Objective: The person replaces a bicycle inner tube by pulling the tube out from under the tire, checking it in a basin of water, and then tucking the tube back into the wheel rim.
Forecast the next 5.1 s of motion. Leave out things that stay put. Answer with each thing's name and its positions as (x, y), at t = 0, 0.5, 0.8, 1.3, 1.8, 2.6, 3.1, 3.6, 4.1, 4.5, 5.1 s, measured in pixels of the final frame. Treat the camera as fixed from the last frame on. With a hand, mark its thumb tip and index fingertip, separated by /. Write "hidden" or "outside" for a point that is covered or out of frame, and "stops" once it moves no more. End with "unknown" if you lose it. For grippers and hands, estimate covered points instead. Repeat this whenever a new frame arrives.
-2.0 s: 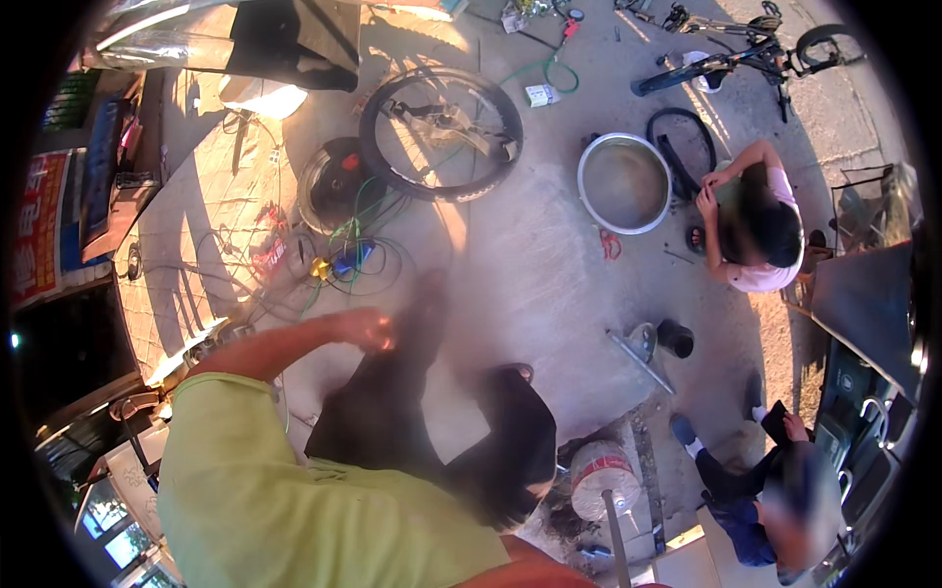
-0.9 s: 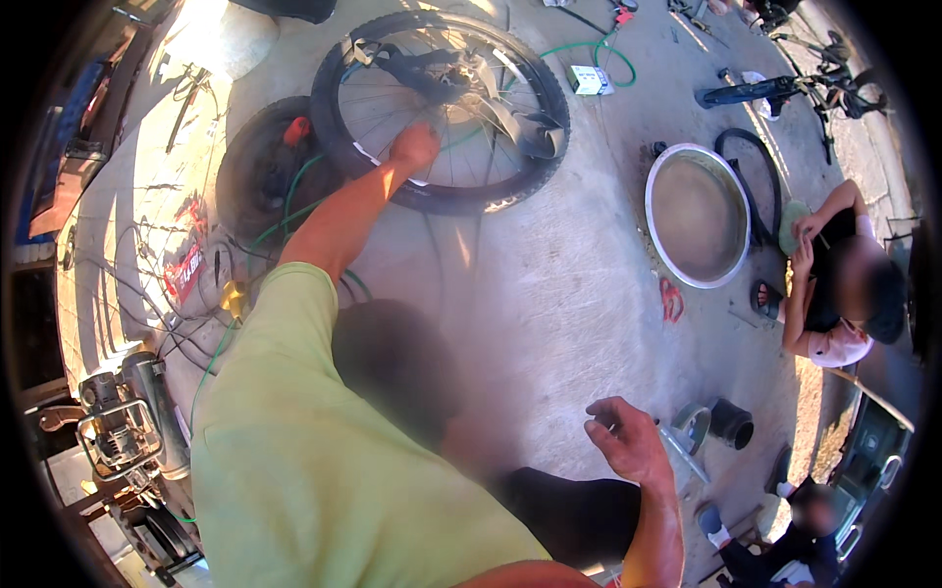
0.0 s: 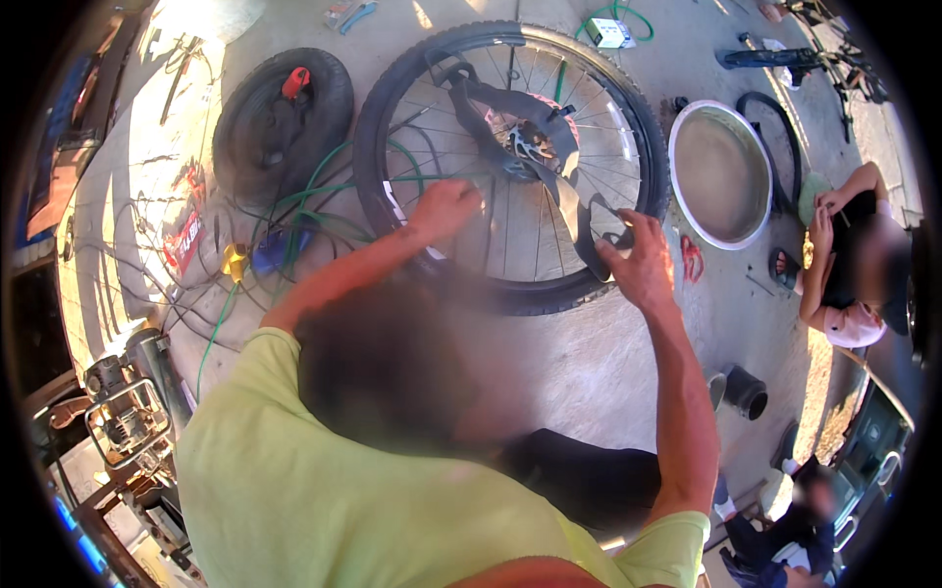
bicycle wheel with black tire and brake disc: (511, 165) (510, 165) (508, 165) (506, 163) (506, 164) (510, 162) (521, 170) (529, 172) (537, 169) (541, 172) (527, 166)
flat black inner tube: (530, 140) (527, 136) (524, 136) (532, 129) (509, 125) (498, 172) (494, 197) (495, 210) (503, 208) (507, 207) (489, 202)
left hand: (479, 195)/(469, 197) (495, 217)/(485, 213) (495, 223)/(486, 219) (496, 215)/(491, 199) (495, 216)/(489, 201) (491, 205)/(502, 200) (513, 238)/(523, 230) (511, 251)/(507, 241) (531, 259)/(531, 253) stops
right hand: (605, 245)/(626, 212) (571, 235)/(596, 204) (548, 222)/(566, 192) (489, 306)/(480, 294) (564, 165)/(586, 177) (532, 238)/(545, 253) (520, 258)/(535, 261) (513, 270)/(513, 283) (534, 275)/(540, 281) (531, 266)/(545, 274) (529, 276)/(547, 275)

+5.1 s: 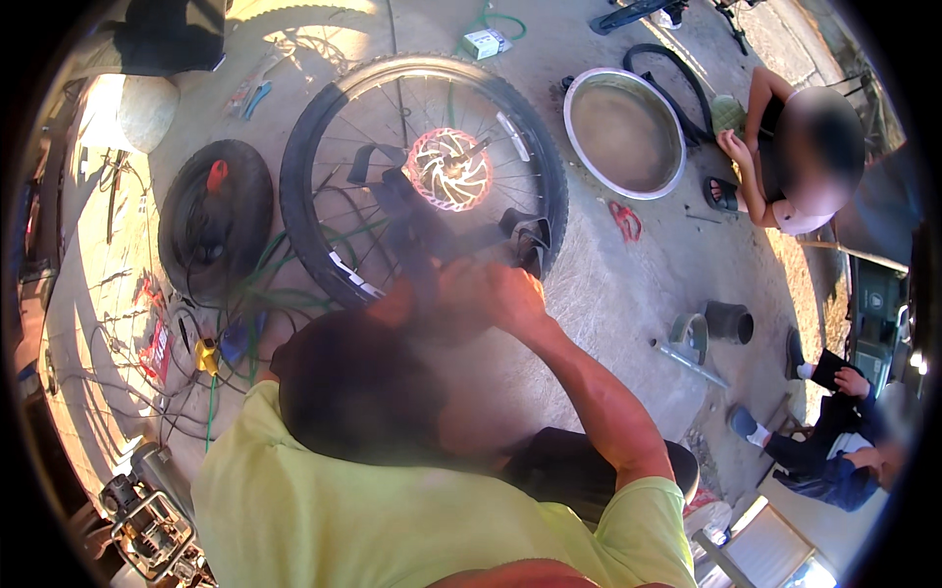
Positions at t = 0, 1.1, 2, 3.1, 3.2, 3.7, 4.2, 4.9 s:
bicycle wheel with black tire and brake disc: (425, 187) (425, 196) (434, 207) (450, 233) (450, 233) (437, 221) (411, 198) (430, 186)
flat black inner tube: (419, 235) (426, 242) (372, 249) (342, 245) (336, 242) (347, 240) (389, 228) (478, 200)
left hand: (466, 265)/(466, 263) (452, 261)/(462, 258) (290, 223)/(310, 230) (228, 231)/(252, 237) (212, 222)/(242, 221) (301, 229)/(342, 219) (403, 263)/(423, 256) (312, 91)/(325, 94)
right hand: (470, 287)/(488, 281) (546, 260)/(566, 235) (539, 262)/(548, 270) (587, 206)/(573, 205) (586, 203)/(571, 203) (574, 199)/(577, 201) (437, 298)/(441, 261) (700, 159)/(669, 157)

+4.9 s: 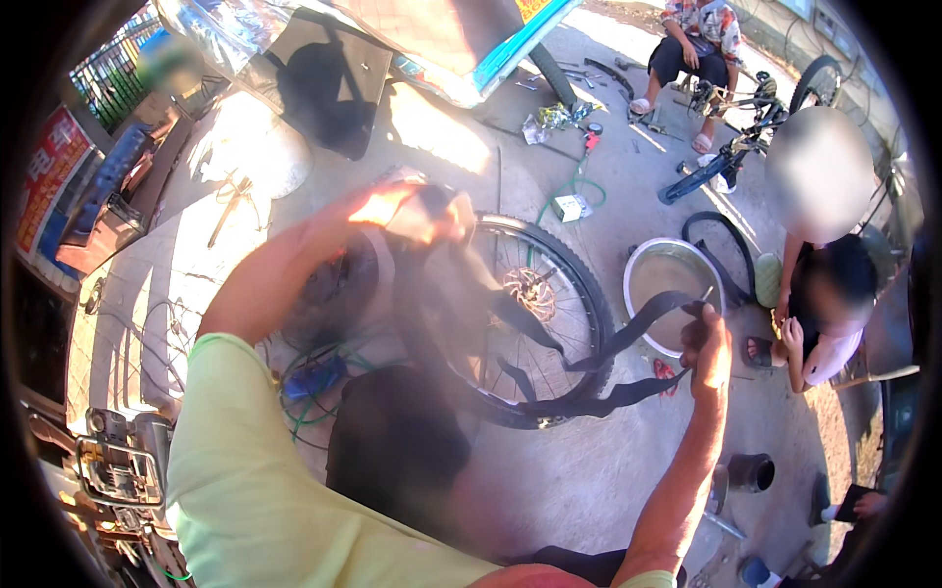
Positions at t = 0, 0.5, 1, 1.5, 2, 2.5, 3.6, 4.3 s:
bicycle wheel with black tire and brake disc: (503, 318) (503, 318) (503, 318) (503, 318) (503, 318) (503, 318) (488, 339) (494, 335)
flat black inner tube: (537, 331) (553, 270) (548, 310) (570, 215) (509, 244) (527, 268) (506, 387) (512, 390)
left hand: (437, 219)/(443, 224) (443, 194)/(445, 188) (537, 358)/(556, 353) (555, 27)/(560, 18) (445, 198)/(454, 184) unknown
right hand: (710, 308)/(687, 309) (620, 306)/(602, 306) (558, 386)/(550, 386) (662, 107)/(666, 97) (607, 303)/(600, 309) (644, 244)/(643, 203) (486, 446)/(481, 418) (494, 446)/(492, 430)

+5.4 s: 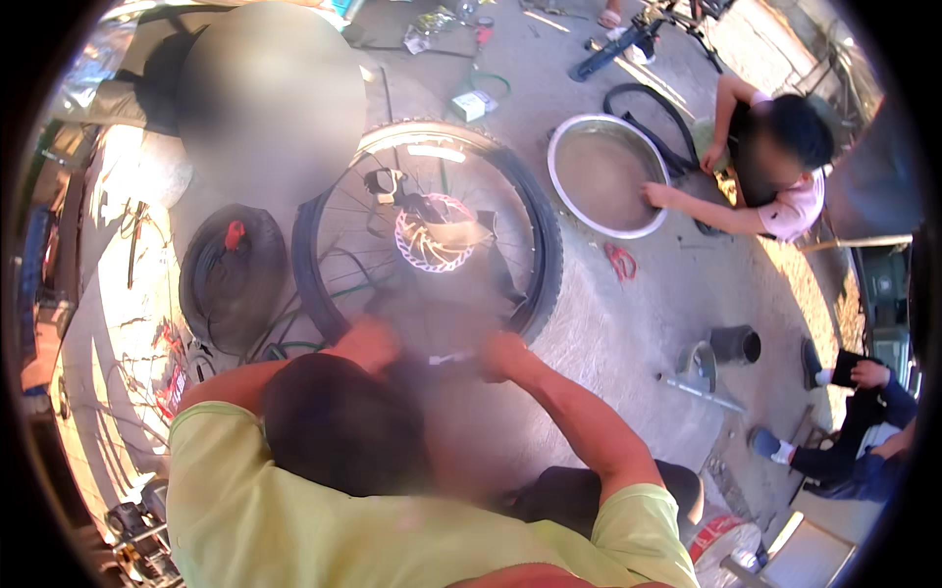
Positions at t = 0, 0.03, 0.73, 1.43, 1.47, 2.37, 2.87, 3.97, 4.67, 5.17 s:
flat black inner tube: (471, 257) (474, 255) (462, 227) (417, 244) (426, 239) (437, 241) (428, 220) (424, 229) (437, 233) (427, 240)
left hand: (382, 376)/(394, 354) (386, 375)/(397, 353) (395, 371)/(403, 357) (427, 394)/(434, 375) (418, 390)/(425, 372) (412, 395)/(413, 383) (409, 397)/(410, 384) (433, 402)/(445, 385) (452, 396)/(460, 377) (397, 397)/(407, 382)
right hand: (477, 374)/(481, 357) (485, 377)/(489, 359) (478, 364)/(480, 358) (471, 377)/(477, 367) (473, 378)/(477, 368) (463, 388)/(465, 379) (462, 396)/(461, 384) (471, 384)/(473, 375) stops

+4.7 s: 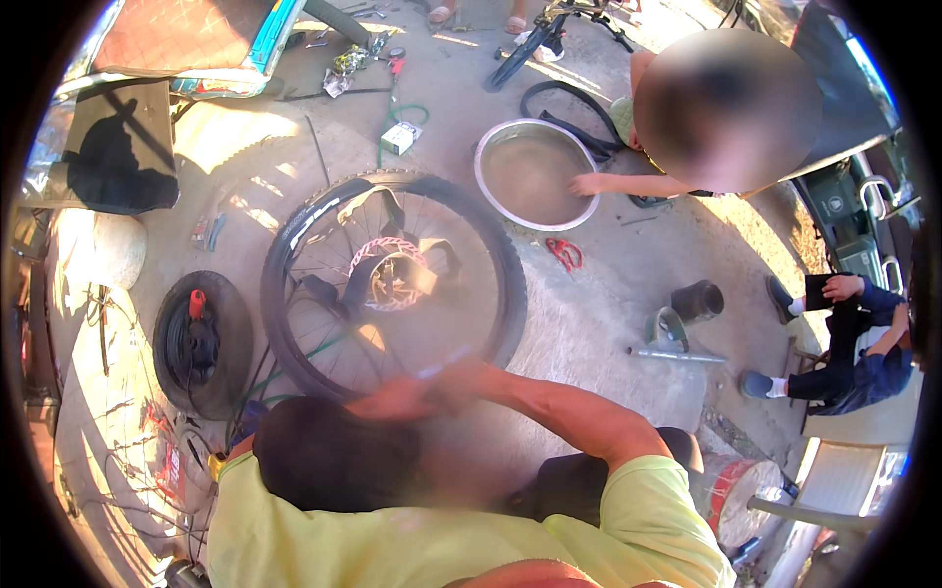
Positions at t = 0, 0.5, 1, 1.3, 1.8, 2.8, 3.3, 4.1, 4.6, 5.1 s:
flat black inner tube: (386, 265) (377, 273) (398, 269) (395, 273) (389, 275) (391, 289) (399, 284) (405, 268) (405, 269) (397, 275)
left hand: (432, 414)/(436, 396) (381, 426)/(387, 411) (376, 420)/(382, 407) (389, 422)/(395, 409) (376, 417)/(383, 406) unknown
right hand: (451, 406)/(446, 397) (451, 405)/(450, 392) (476, 400)/(475, 385) (475, 409)/(473, 389) (470, 406)/(474, 388) (473, 410)/(473, 389) (460, 409)/(465, 393) (468, 405)/(473, 388) (466, 418)/(457, 398) (471, 411)/(473, 389)

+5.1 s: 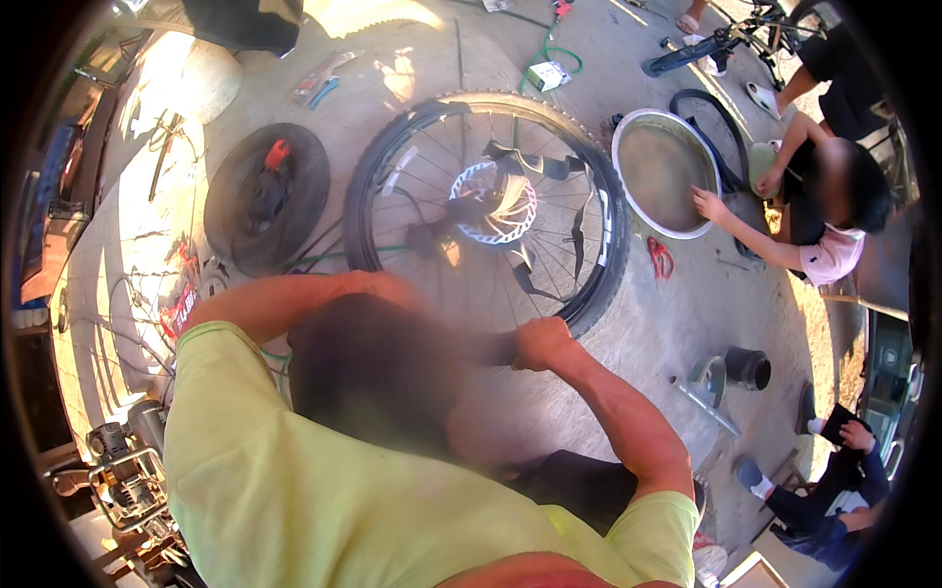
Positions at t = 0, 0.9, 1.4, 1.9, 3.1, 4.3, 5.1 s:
flat black inner tube: (503, 206) (488, 230) (509, 214) (510, 207) (513, 201) (494, 190) (464, 192)
right hand: (516, 369)/(526, 348) (507, 368)/(513, 355) (512, 371)/(517, 354) (496, 376)/(503, 359) (501, 368)/(512, 355) (511, 359)/(517, 351) (553, 334)/(560, 317)

